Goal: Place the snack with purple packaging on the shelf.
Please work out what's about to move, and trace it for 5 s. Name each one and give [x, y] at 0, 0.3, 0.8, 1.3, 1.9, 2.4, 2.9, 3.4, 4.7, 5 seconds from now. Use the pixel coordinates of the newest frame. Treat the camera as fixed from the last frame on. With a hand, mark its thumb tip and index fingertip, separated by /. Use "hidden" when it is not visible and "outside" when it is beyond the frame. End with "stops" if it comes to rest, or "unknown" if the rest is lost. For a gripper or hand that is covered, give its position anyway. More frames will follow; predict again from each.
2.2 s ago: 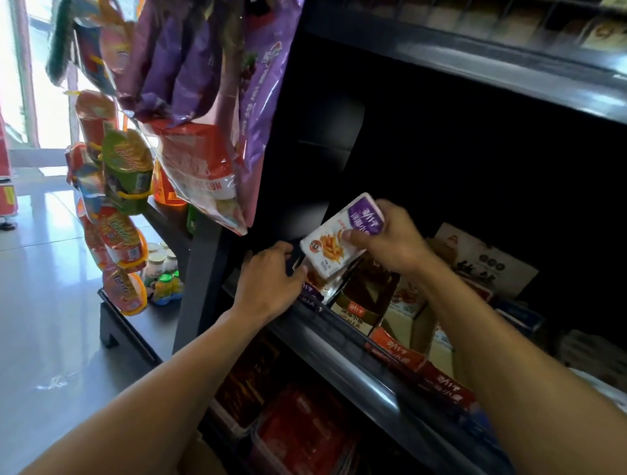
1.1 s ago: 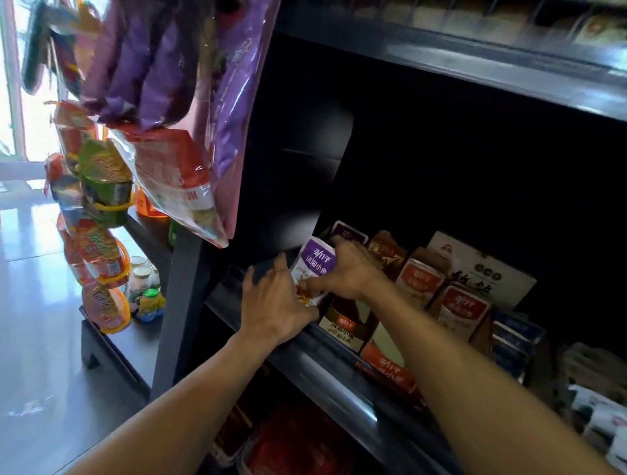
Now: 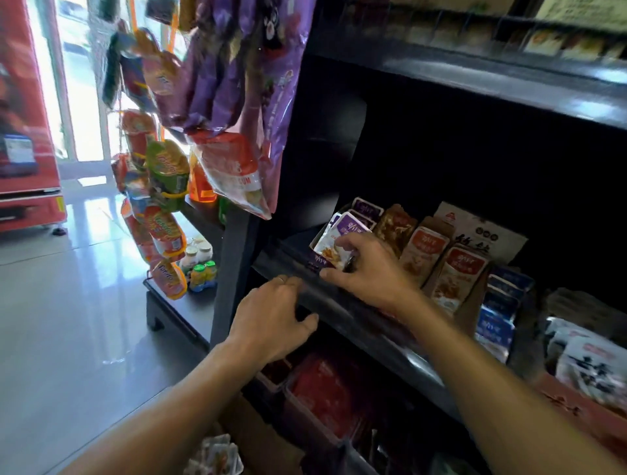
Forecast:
left hand: [320, 310]/[308, 286] [280, 419]/[270, 406] outside outside outside outside outside outside outside outside
right hand: [320, 271]/[334, 243] [287, 361]/[298, 325] outside outside outside outside outside outside outside outside

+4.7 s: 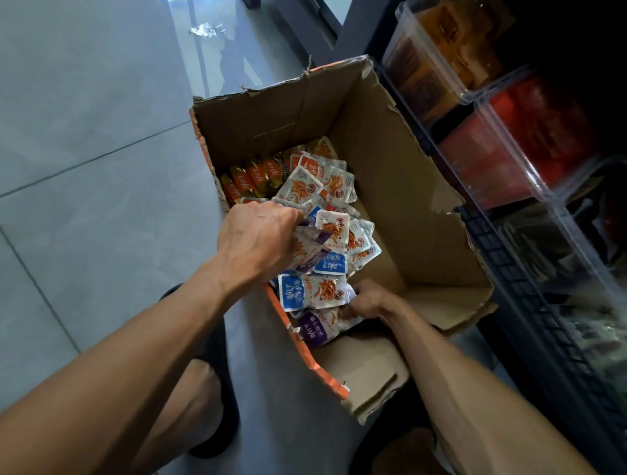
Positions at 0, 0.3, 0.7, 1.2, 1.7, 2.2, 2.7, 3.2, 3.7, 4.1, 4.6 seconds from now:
stack of purple and white snack packets: [307, 250] [310, 257] [460, 222] outside outside outside outside hidden outside hidden hidden
left hand: [310, 227]/[308, 205] [296, 237]/[304, 213] [419, 195]/[413, 177] [539, 73]/[480, 41] outside outside outside outside outside unknown
right hand: [343, 316]/[342, 304] [390, 278]/[384, 267] [494, 241]/[521, 199] [614, 192]/outside outside outside outside unknown

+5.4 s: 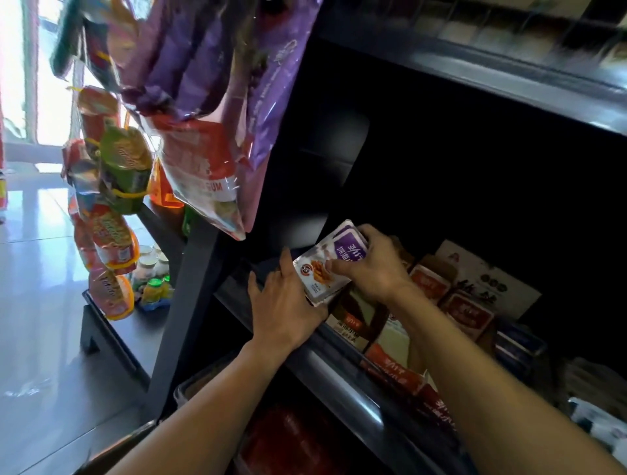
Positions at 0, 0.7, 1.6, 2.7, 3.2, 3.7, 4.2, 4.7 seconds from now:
stack of purple and white snack packets: [329, 262] [323, 271] [320, 268] [322, 259] [319, 258] stops
left hand: [332, 298]/[283, 241] [311, 293]/[313, 285] [306, 290]/[310, 265] [329, 272]/[311, 221] [322, 276]/[314, 225] [326, 294]/[310, 222] [324, 286]/[315, 222] [327, 277]/[321, 224]
right hand: [325, 266]/[342, 237] [315, 281]/[337, 239] [313, 283]/[342, 233] [363, 273]/[354, 241] [356, 271]/[347, 245] [335, 272]/[330, 267] [347, 266]/[336, 252] [342, 268]/[336, 241]

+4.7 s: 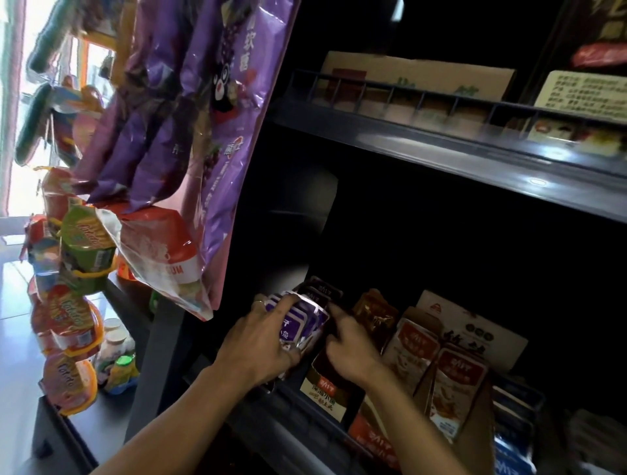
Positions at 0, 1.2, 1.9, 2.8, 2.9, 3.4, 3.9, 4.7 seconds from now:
left hand: [307, 346]/[297, 288] [308, 346]/[260, 283] [307, 346]/[267, 293] [302, 354]/[267, 313] [308, 351]/[271, 313] [302, 350]/[266, 294] [304, 355]/[262, 288] [308, 336]/[269, 293]
right hand: [323, 332]/[314, 303] [305, 319]/[297, 305] [306, 316]/[307, 319] [309, 324]/[320, 300] [331, 326]/[334, 303] [327, 331]/[326, 302] [324, 327]/[305, 310] [314, 318]/[304, 290]

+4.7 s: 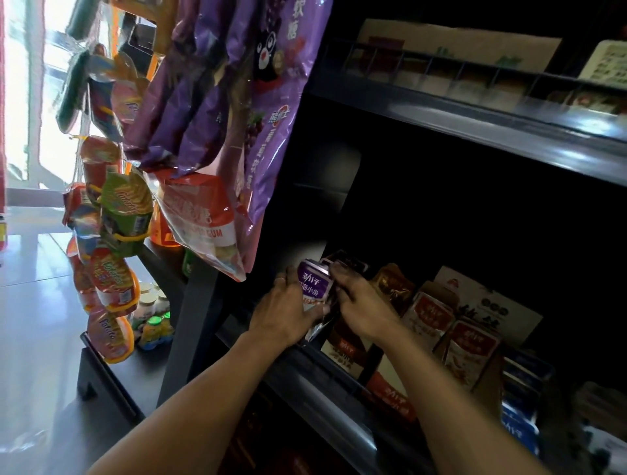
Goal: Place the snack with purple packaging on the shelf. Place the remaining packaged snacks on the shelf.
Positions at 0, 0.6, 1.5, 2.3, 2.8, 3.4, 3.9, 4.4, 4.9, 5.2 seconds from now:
left hand: [329, 302]/[293, 262] [252, 442]/[251, 391] outside outside outside outside outside outside outside outside
right hand: [336, 286]/[327, 261] [316, 388]/[316, 359] outside outside outside outside outside outside outside outside

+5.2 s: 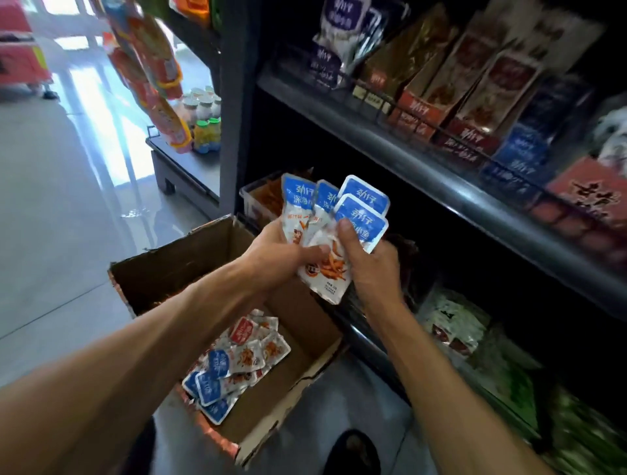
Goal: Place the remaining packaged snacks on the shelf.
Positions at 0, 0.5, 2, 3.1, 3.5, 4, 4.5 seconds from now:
pair of blue and white snack packets: [306, 215] [386, 172] [488, 90] [483, 92] [484, 102] [551, 114] [569, 93]
pair of blue and white snack packets: [344, 242] [442, 202] [585, 92] [531, 130] [541, 131] hidden hidden
left hand: [329, 248]/[326, 233] [401, 203]/[406, 190] [488, 75]/[494, 91] [482, 82]/[488, 96] [476, 91]/[473, 76] [535, 117]/[541, 83] [547, 93]/[579, 66]
right hand: [336, 224]/[333, 227] [439, 186]/[459, 183] [587, 82]/[595, 76] [528, 143]/[539, 110] [547, 86]/[553, 69] [582, 68]/[591, 42] [599, 30]/[576, 53]

